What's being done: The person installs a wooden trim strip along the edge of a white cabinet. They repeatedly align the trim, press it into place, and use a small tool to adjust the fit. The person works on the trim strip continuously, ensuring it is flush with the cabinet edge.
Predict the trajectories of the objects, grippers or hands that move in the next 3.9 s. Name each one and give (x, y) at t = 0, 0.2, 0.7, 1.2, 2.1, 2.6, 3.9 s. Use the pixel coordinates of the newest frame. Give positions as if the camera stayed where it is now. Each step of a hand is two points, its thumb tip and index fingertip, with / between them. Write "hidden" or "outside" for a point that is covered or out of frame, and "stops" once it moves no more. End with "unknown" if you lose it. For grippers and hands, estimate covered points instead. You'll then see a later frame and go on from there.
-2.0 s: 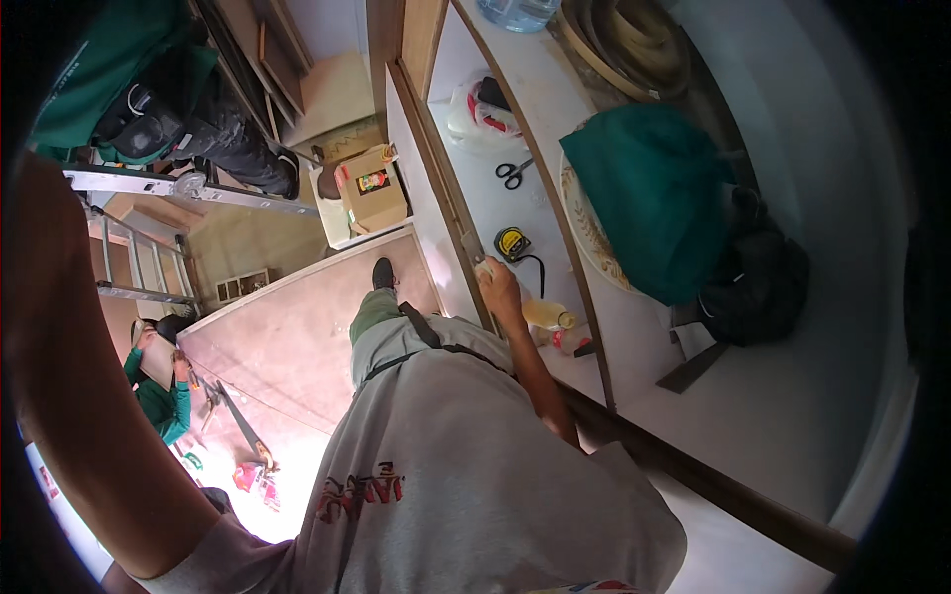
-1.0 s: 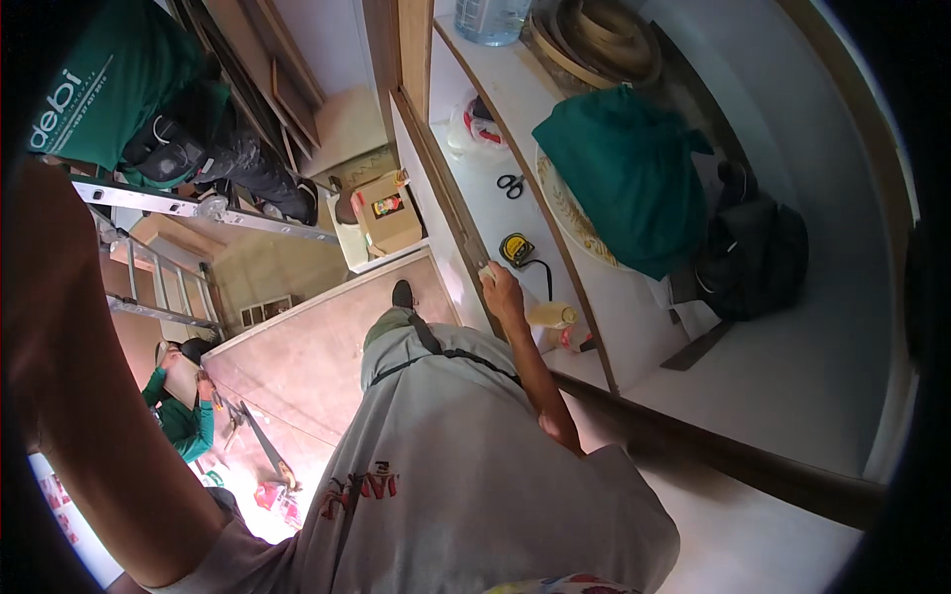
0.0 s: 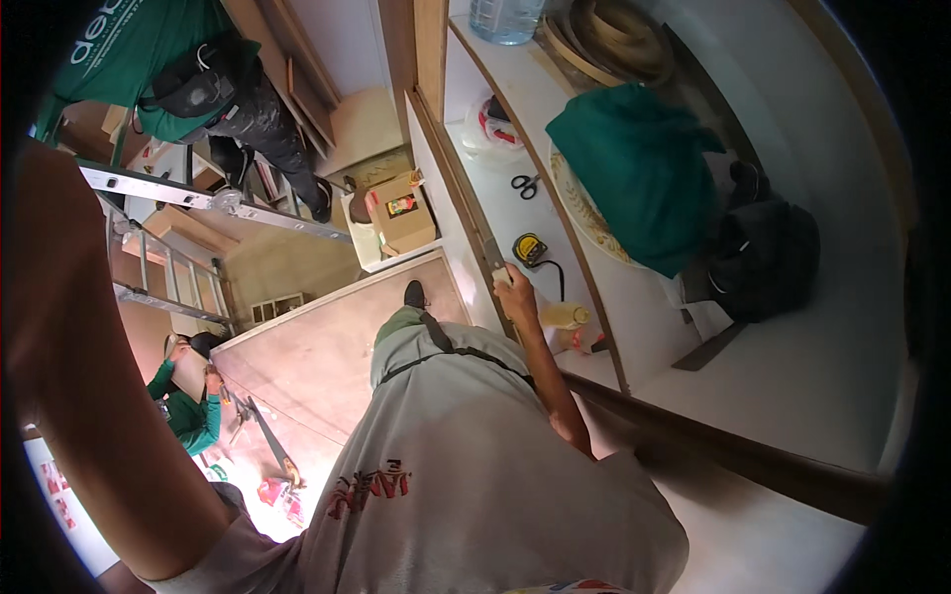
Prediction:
flat metal blade with tape-wrapped handle: (496, 267) (505, 270) (520, 271) (525, 283) (520, 279) (488, 252) (485, 248)
left hand: (228, 211)/(226, 194) (200, 239)/(197, 224) (222, 178)/(221, 166) (469, 244)/(478, 235) (465, 239)/(476, 240) (463, 235)/(470, 234) (477, 245)/(469, 257)
right hand: (501, 279)/(503, 265) (505, 285)/(506, 264) (511, 283)/(519, 270) (518, 286)/(529, 278) (511, 275)/(521, 266) (493, 263)/(496, 253) (491, 259)/(490, 245)

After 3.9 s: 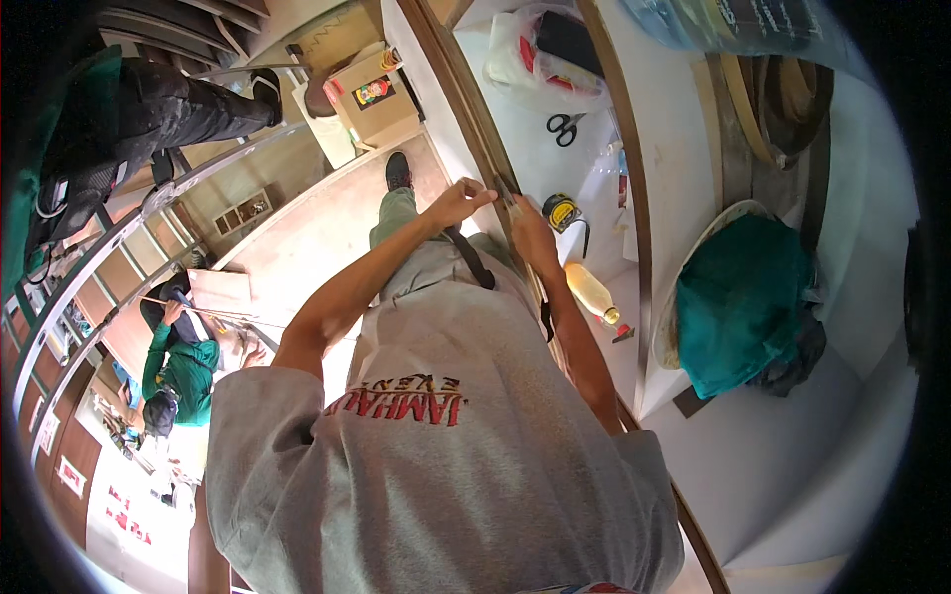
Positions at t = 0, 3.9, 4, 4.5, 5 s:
flat metal blade with tape-wrapped handle: (508, 200) (482, 203) (487, 197) (510, 191) (512, 183)
left hand: (498, 197)/(481, 192) (484, 196)/(486, 202) (490, 197)/(488, 201) (520, 192)/(507, 191) (518, 183)/(502, 179)
right hand: (516, 218)/(513, 195) (484, 239)/(491, 200) (491, 230)/(496, 195) (521, 203)/(516, 182) (526, 197)/(517, 176)

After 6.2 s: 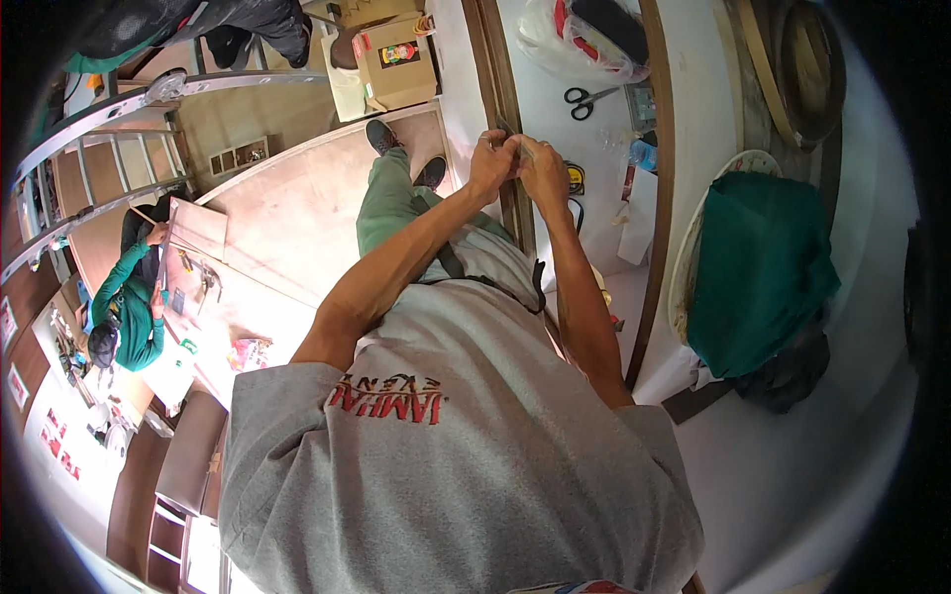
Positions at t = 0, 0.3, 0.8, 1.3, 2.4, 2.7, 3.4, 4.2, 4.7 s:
flat metal blade with tape-wrapped handle: (513, 143) (508, 136) (509, 138) (511, 135) (511, 133) (512, 130) stops
left hand: (517, 137)/(505, 134) (512, 142)/(504, 138) (518, 135)/(504, 132) (516, 127)/(502, 128) (516, 122)/(504, 126) (511, 118)/(498, 120) (511, 113)/(500, 113) stops
right hand: (526, 154)/(519, 140) (518, 145)/(517, 130) (524, 155)/(517, 133) (528, 150)/(520, 127) (525, 147)/(518, 123) (519, 145)/(516, 122) (520, 137)/(517, 115) stops

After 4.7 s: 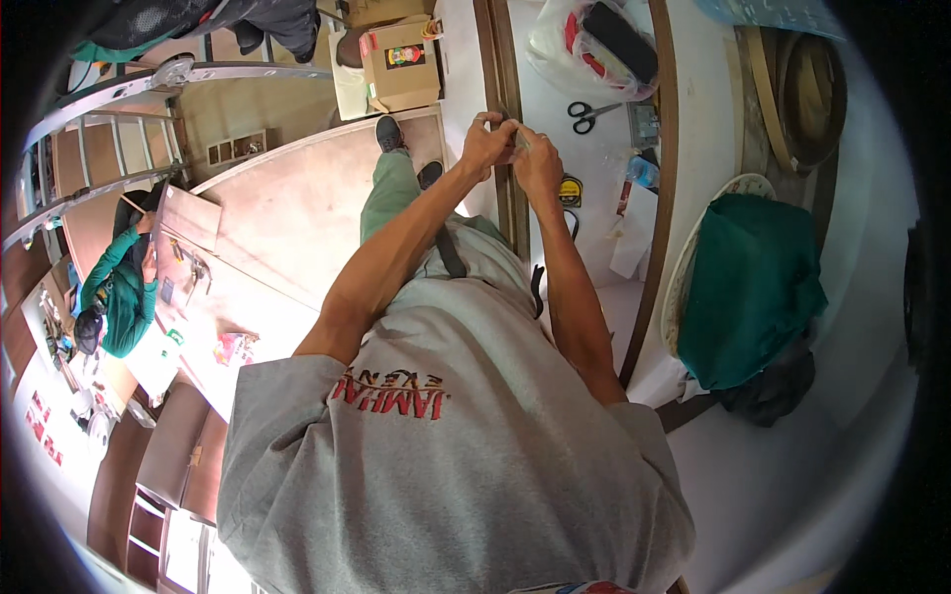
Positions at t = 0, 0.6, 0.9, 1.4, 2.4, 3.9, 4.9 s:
flat metal blade with tape-wrapped handle: (514, 134) (525, 126) (533, 156) (515, 160) (508, 135) (495, 142) (492, 137)
left hand: (515, 124)/(501, 119) (490, 123)/(489, 112) (480, 107)/(491, 105) (491, 95)/(497, 92) (485, 80)/(475, 66) (489, 138)/(486, 136) (487, 135)/(484, 127)
right hand: (521, 146)/(518, 124) (525, 151)/(531, 127) (530, 175)/(536, 156) (517, 170)/(526, 152) (511, 145)/(516, 139) (492, 153)/(503, 148) (482, 144)/(491, 140)

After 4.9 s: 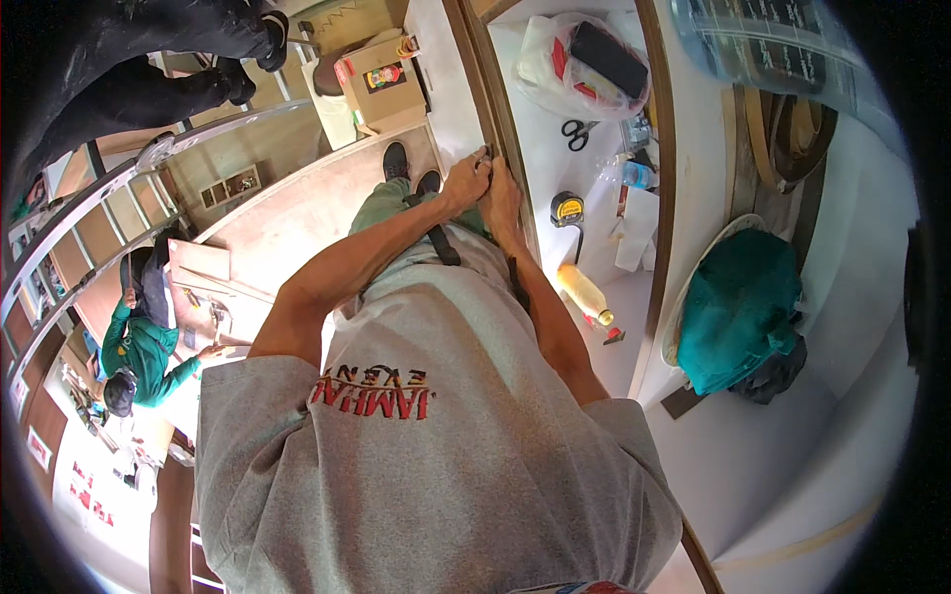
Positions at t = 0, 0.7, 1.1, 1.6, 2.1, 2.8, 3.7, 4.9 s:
flat metal blade with tape-wrapped handle: (492, 165) (492, 160) (488, 159) (490, 157) (486, 151) (485, 149) (533, 173) (488, 152)
left hand: (487, 164)/(481, 152) (491, 161)/(483, 150) (483, 157)/(480, 139) (488, 160)/(480, 147) (487, 157)/(480, 146) (487, 150)/(482, 143) (491, 143)/(479, 126) (486, 153)/(479, 143)
right hand: (484, 175)/(493, 169) (487, 172)/(494, 167) (483, 168)/(490, 163) (484, 169)/(493, 165) (482, 165)/(490, 161) (482, 158)/(489, 156) (540, 158)/(542, 156) (479, 165)/(489, 156)

